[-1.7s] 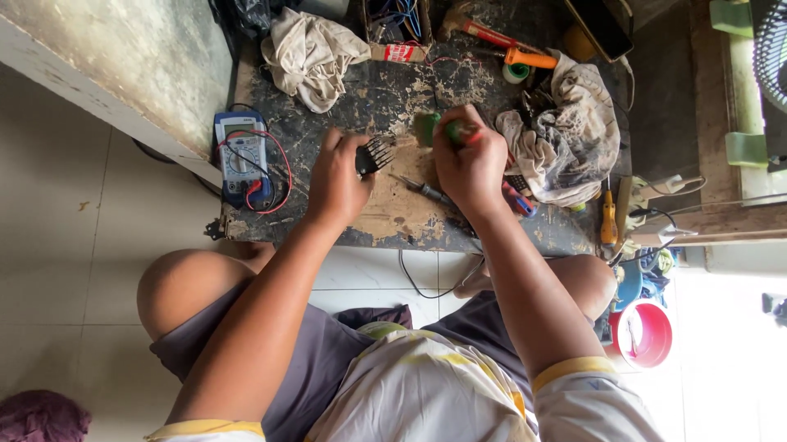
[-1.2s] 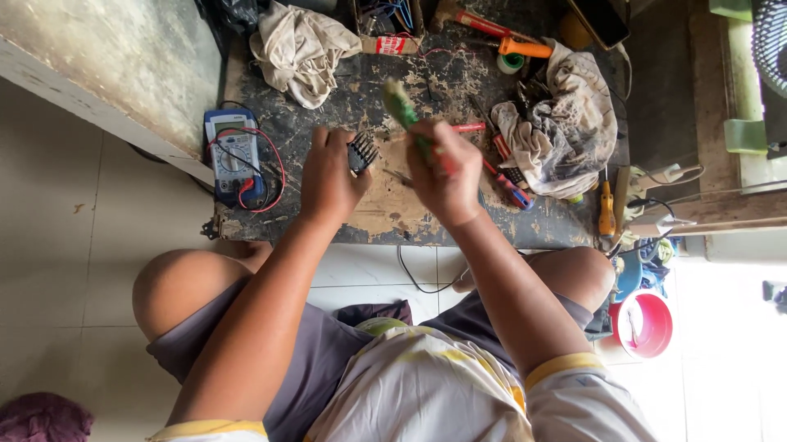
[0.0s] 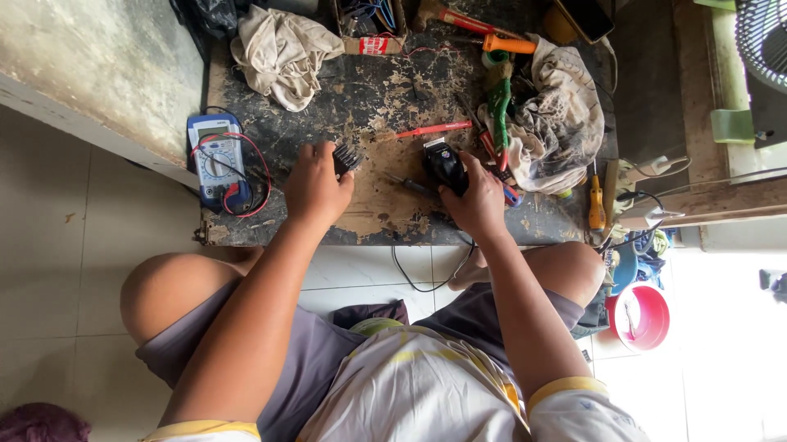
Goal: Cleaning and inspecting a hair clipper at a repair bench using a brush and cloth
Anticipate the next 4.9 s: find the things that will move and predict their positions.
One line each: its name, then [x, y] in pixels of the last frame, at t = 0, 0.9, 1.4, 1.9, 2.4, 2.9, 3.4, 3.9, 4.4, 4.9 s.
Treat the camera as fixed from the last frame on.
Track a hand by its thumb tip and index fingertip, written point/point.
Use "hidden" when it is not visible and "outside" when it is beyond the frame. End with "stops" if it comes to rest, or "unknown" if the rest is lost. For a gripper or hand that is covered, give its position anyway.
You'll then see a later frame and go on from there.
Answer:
black hair clipper: [448, 168] [385, 180] [385, 185] [377, 190] [377, 191] [378, 190] [358, 202] [349, 199] [346, 205] [347, 206]
red toothbrush: [424, 130] [424, 130] [424, 130] [424, 130] [424, 130] [424, 130] [404, 134] [376, 139] [361, 153] [366, 166]
left hand: [350, 177]/[332, 153] [350, 178]/[338, 158] [357, 175]/[351, 155] [357, 176]/[355, 161] [359, 180]/[356, 158] [338, 146]/[349, 143] [358, 172]/[347, 158] [364, 168]/[353, 159] [362, 169]/[351, 163] [362, 170]/[354, 166]
right hand: [441, 190]/[461, 153] [372, 218]/[405, 158] [377, 228]/[412, 155] [368, 238]/[396, 162] [364, 235]/[392, 169] [363, 232]/[398, 167] [429, 133]/[415, 125] [408, 146]/[393, 144] [396, 158]/[387, 153] [400, 174]/[391, 167]

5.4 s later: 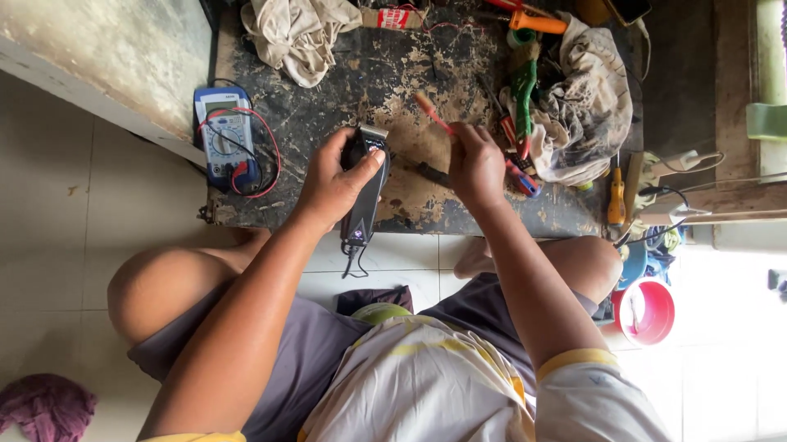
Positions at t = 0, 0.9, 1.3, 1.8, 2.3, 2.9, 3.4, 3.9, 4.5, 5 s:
black hair clipper: [365, 187] [376, 169] [378, 174] [363, 179] [369, 182] [361, 182] [361, 189] [373, 205] [366, 202] [367, 200]
red toothbrush: [440, 122] [410, 181] [407, 187] [383, 200] [386, 201] [411, 175] [476, 130] [462, 135] stops
left hand: [383, 153]/[375, 146] [383, 145]/[368, 120] [382, 156]/[380, 132] [370, 152]/[371, 145] [364, 147]/[372, 143] [359, 149]/[354, 138] [362, 154]/[362, 149] [376, 166]/[367, 159] [378, 167]/[381, 162] [386, 164]/[389, 164]
right hand: [453, 138]/[448, 129] [384, 212]/[383, 191] [378, 215]/[379, 201] [356, 224]/[364, 221] [368, 224]/[373, 223] [397, 204]/[395, 191] [481, 159]/[484, 136] [455, 180]/[458, 163] [451, 182]/[450, 168] [452, 182]/[450, 168]

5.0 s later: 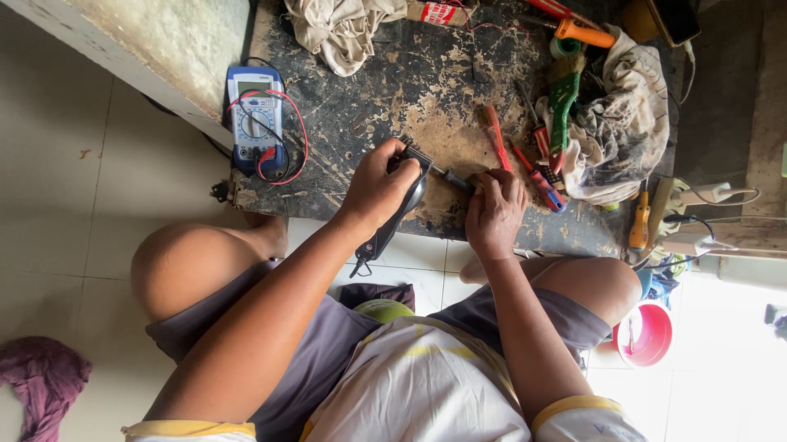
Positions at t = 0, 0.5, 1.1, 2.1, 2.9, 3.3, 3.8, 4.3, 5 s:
black hair clipper: [395, 203] [391, 203] [392, 195] [393, 188] [409, 170] [419, 174] [420, 176] [418, 176] [422, 182]
left hand: [419, 168]/[420, 167] [414, 167]/[415, 168] [413, 168]/[406, 158] [387, 129]/[397, 150] [413, 183]/[398, 126] [420, 186]/[410, 138] [425, 187]/[413, 142] [422, 187]/[411, 143] [411, 158]/[412, 155]
right hand: [478, 191]/[478, 176] [478, 190]/[478, 177] [476, 191]/[477, 176] [470, 197]/[469, 182] [396, 222]/[424, 165] [400, 210]/[439, 161] [399, 208]/[438, 157] [398, 216]/[438, 160] [398, 219]/[444, 161]

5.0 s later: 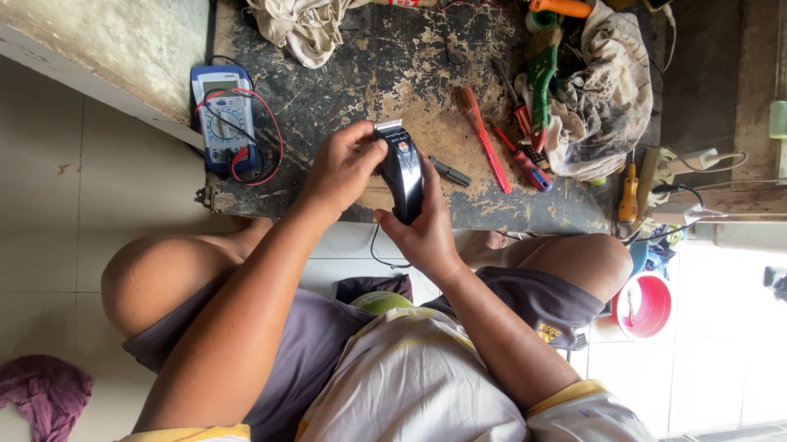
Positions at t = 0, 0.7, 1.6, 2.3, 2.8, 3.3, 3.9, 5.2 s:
black hair clipper: [401, 171] [393, 177] [378, 187] [390, 180] [414, 178] [405, 196] [416, 176] [418, 172]
left hand: [388, 147]/[388, 144] [355, 126]/[361, 130] [354, 131]/[357, 142] [354, 116]/[397, 130] [376, 117]/[403, 126] [400, 136]/[398, 133] [398, 136]/[402, 140] [393, 155]/[393, 173]
right hand: [380, 211]/[422, 148] [377, 218]/[418, 155] [373, 233]/[405, 166] [375, 225]/[418, 159] [409, 209]/[422, 162] [411, 204]/[401, 192] [412, 195]/[425, 167] [401, 206]/[448, 154]

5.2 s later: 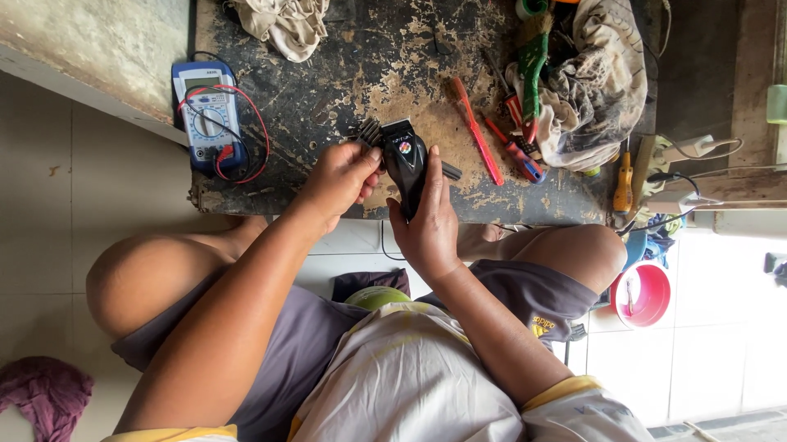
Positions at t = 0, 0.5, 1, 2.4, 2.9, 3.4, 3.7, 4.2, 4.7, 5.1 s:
right hand: [390, 202]/[436, 148] [386, 207]/[434, 149] [387, 210]/[436, 152] [381, 204]/[428, 148] [383, 209]/[436, 151] [379, 209]/[432, 152] [376, 211]/[428, 150] [384, 209]/[439, 145] [391, 209]/[436, 146] [394, 210]/[442, 143]

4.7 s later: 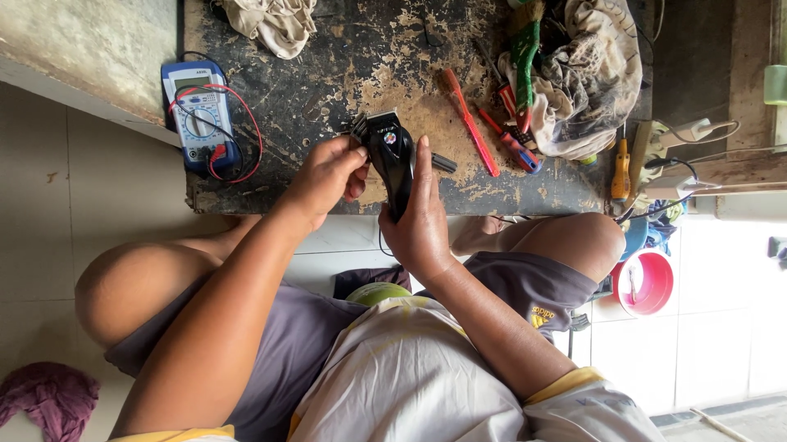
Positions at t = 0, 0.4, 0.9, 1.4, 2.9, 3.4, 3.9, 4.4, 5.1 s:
right hand: [386, 205]/[427, 139] [388, 206]/[433, 136] [385, 207]/[433, 141] [376, 203]/[428, 135] [374, 207]/[424, 141] [371, 198]/[417, 135] [368, 204]/[419, 139] stops

